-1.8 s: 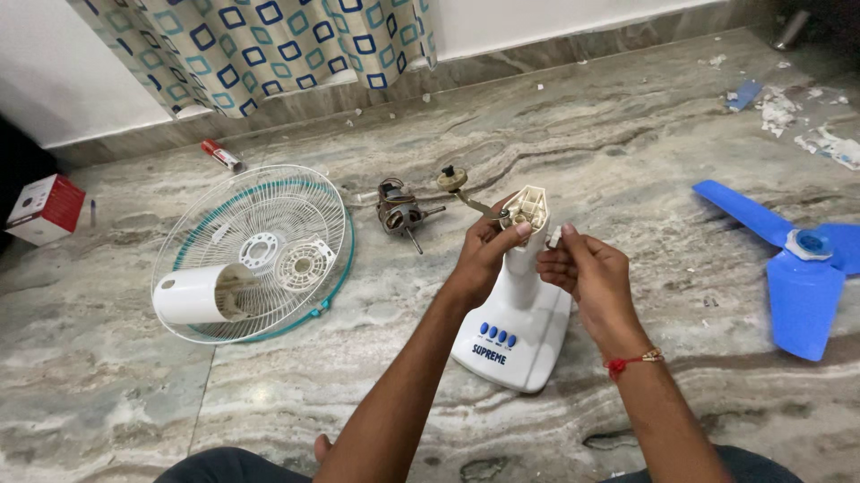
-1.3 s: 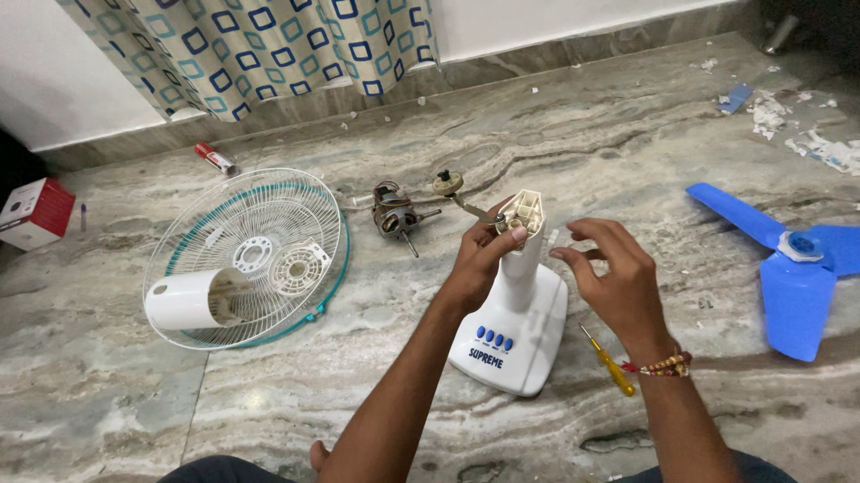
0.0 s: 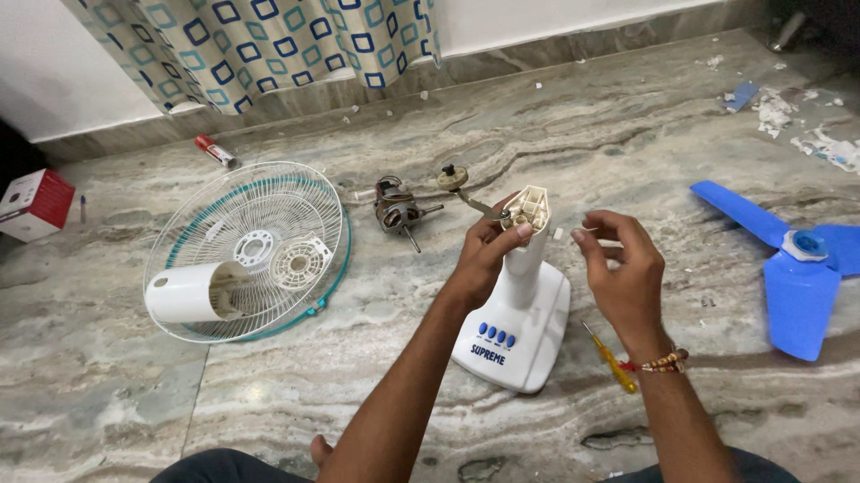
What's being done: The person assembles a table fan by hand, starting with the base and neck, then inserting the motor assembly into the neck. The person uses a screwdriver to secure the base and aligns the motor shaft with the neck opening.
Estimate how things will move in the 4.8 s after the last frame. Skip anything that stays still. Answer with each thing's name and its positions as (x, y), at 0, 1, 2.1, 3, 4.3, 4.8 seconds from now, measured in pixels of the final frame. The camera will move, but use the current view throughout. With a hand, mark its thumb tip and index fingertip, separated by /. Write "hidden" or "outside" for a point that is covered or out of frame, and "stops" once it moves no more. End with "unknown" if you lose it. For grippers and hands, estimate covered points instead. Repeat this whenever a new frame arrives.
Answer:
right hand: (579, 233)/(588, 217) (573, 237)/(567, 236) (562, 251)/(564, 221) (557, 251)/(566, 222) (560, 243)/(564, 228) (563, 235)/(559, 237)

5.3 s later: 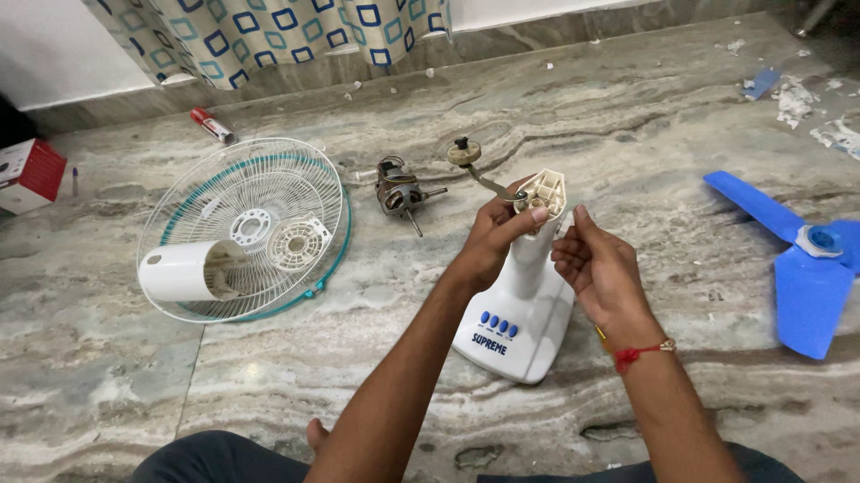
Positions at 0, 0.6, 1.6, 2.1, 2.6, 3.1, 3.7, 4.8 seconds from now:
right hand: (583, 212)/(568, 231) (572, 226)/(570, 213) (557, 237)/(572, 205) (572, 220)/(571, 224) (569, 216)/(559, 240) (567, 218)/(565, 240) (576, 211)/(560, 243) (560, 232)/(574, 210)

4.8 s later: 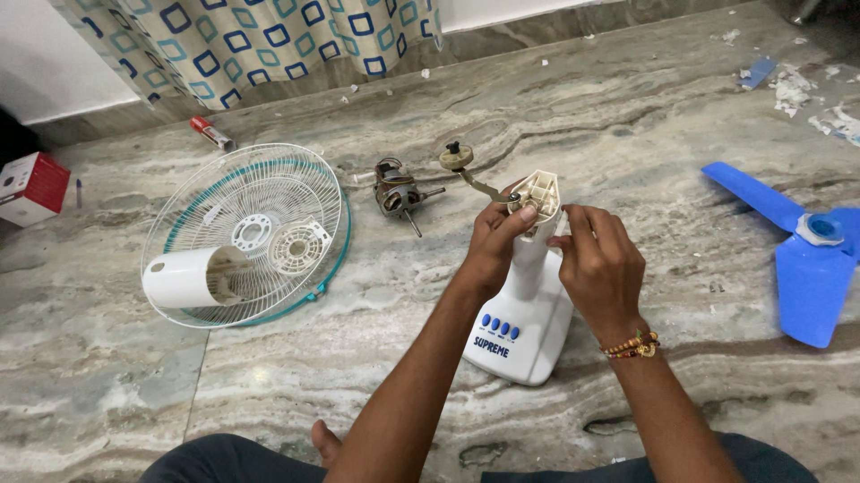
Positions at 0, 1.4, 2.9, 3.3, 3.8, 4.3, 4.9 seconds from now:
white fan base with neck: (524, 287) (524, 288) (524, 290) (523, 290) (516, 290) (505, 294) (518, 274)
left hand: (531, 212)/(541, 188) (530, 213)/(540, 191) (528, 216)/(537, 193) (527, 214)/(537, 200) (526, 215)/(537, 198) (527, 224)/(524, 184) (421, 269)/(408, 236)
right hand: (554, 231)/(567, 208) (571, 230)/(564, 220) (571, 231)/(567, 228) (564, 224)/(563, 231) (559, 262)/(570, 245) (506, 354)/(527, 291) (518, 334)/(536, 283)

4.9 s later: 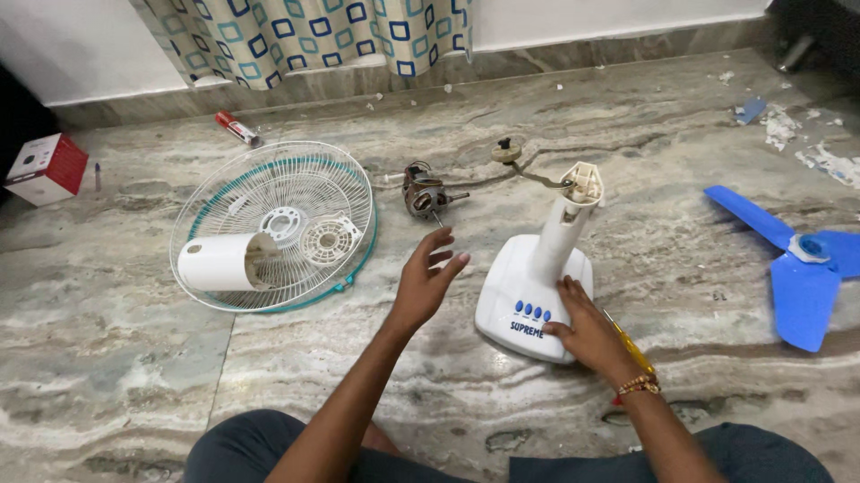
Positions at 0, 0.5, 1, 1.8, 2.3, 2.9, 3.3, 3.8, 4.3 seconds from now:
white fan base with neck: (544, 271) (567, 260) (569, 250) stops
metal fan motor with shaft: (423, 193) (423, 193) (423, 193) (423, 193) (423, 193) (420, 198) (421, 209) (417, 238) (427, 250)
left hand: (466, 258)/(451, 229) (422, 263)/(414, 251) (404, 266)/(402, 259) (427, 237)/(422, 223) (390, 171)/(386, 164) (394, 186)/(385, 182) (398, 210)/(398, 220) (393, 247)/(399, 255) (391, 234)/(397, 263)
right hand: (545, 326)/(562, 279) (581, 314)/(572, 277) (565, 301)/(563, 286) (563, 286)/(560, 282) (564, 279)/(562, 274) (568, 276)/(566, 269) (567, 277)/(567, 271) (565, 283)/(565, 275) (563, 298)/(561, 280)

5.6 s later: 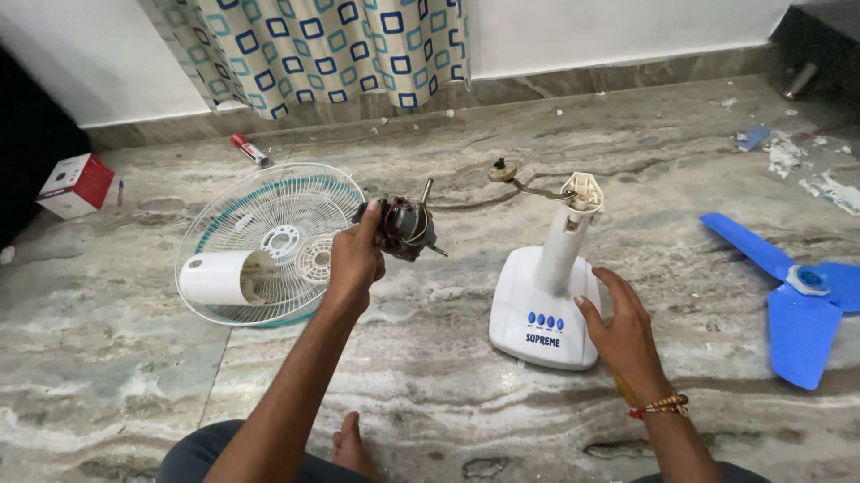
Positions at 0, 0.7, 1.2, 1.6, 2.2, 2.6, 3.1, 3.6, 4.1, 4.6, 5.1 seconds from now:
metal fan motor with shaft: (402, 227) (411, 150) (494, 107) (553, 110) (585, 133) (580, 128) (593, 127) (608, 115) (611, 146) (605, 142) (600, 141)
left hand: (371, 206)/(379, 242) (356, 117)/(360, 172) (436, 68)/(437, 131) (507, 65)/(507, 126) (553, 82)/(546, 146) (548, 77)/(554, 138) (577, 68)/(583, 134) (596, 66)/(606, 113) (605, 130)/(614, 165) (618, 133)/(633, 164) (641, 136)/(657, 155)
right hand: (580, 299)/(597, 270) (567, 254)/(607, 196) (562, 255)/(600, 194) (562, 255)/(600, 197) (566, 255)/(603, 195) (567, 257)/(604, 197) (569, 257)/(604, 196) (566, 260)/(603, 199) (566, 265)/(598, 205) (566, 271)/(599, 212) (585, 290)/(605, 236)

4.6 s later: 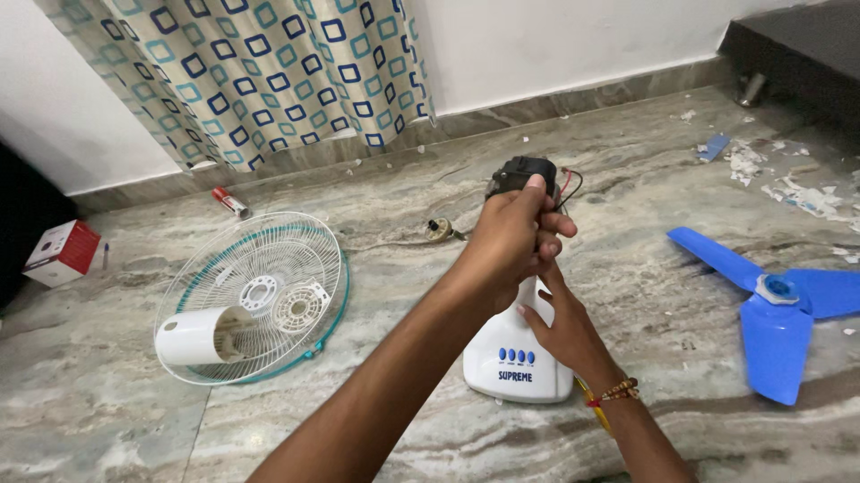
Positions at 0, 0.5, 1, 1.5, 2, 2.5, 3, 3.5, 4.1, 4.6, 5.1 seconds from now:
metal fan motor with shaft: (529, 185) (529, 182) (534, 193) (517, 214) stops
left hand: (538, 177)/(557, 206) (564, 177)/(583, 193) (549, 191)/(571, 221) (468, 244)/(478, 217) (476, 257)/(444, 181) (397, 291)/(374, 235) (378, 331)/(369, 260) (397, 360)/(398, 285) (418, 378)/(432, 343) (401, 295)/(382, 251) (399, 273)/(364, 229)
right hand: (521, 307)/(547, 246) (542, 324)/(556, 269) (570, 327)/(596, 276) (582, 325)/(616, 285) (583, 279)/(615, 233) (587, 275)/(622, 212) (590, 272)/(611, 204) (612, 280)/(621, 180) (621, 293)/(635, 198) (581, 264)/(597, 189) (594, 239)/(614, 205)

